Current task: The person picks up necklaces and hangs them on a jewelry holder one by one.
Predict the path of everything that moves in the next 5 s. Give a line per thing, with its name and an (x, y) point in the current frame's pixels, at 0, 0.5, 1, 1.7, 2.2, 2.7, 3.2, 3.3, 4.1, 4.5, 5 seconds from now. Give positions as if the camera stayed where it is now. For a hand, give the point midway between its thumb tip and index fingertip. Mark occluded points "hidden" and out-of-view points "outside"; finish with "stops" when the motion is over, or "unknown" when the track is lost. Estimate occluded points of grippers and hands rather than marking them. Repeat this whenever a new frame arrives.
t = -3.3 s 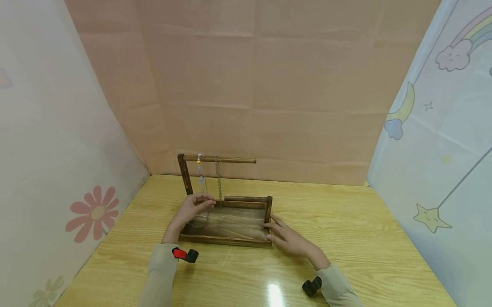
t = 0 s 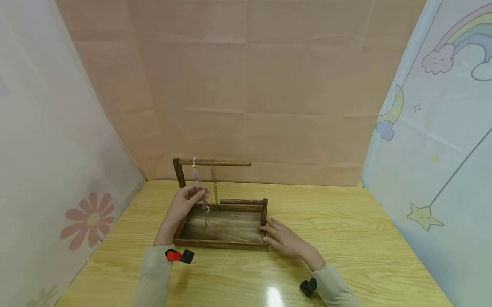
thin gold chain necklace: (206, 211) (207, 211) (210, 208) (212, 204) (213, 201) (215, 199) (220, 194) (221, 194) (227, 193) (232, 192) (236, 192)
left hand: (207, 192) (208, 189) (210, 185) (211, 181) (213, 178) (219, 177) (223, 176) (224, 175) (232, 174) (237, 173) (242, 173)

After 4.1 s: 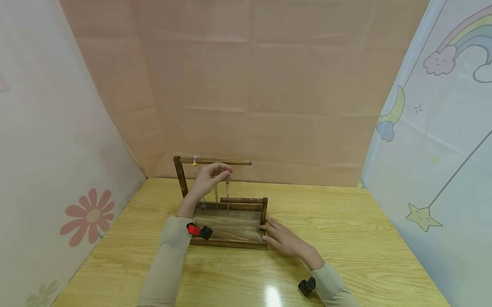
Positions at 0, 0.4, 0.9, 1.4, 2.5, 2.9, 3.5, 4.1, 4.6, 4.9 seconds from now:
thin gold chain necklace: (228, 192) (232, 191) (237, 190) (240, 190) (247, 186) (249, 183) (254, 181) (253, 179) (246, 179) (245, 179)
left hand: (233, 172) (238, 172) (243, 172) (246, 171) (254, 167) (258, 166) (261, 163) (260, 159) (255, 157) (253, 157)

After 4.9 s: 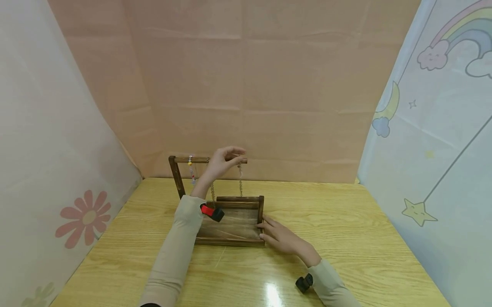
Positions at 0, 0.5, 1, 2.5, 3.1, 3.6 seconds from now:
left hand: (247, 155) (244, 157) (242, 158) (237, 169) (236, 172) (233, 177)

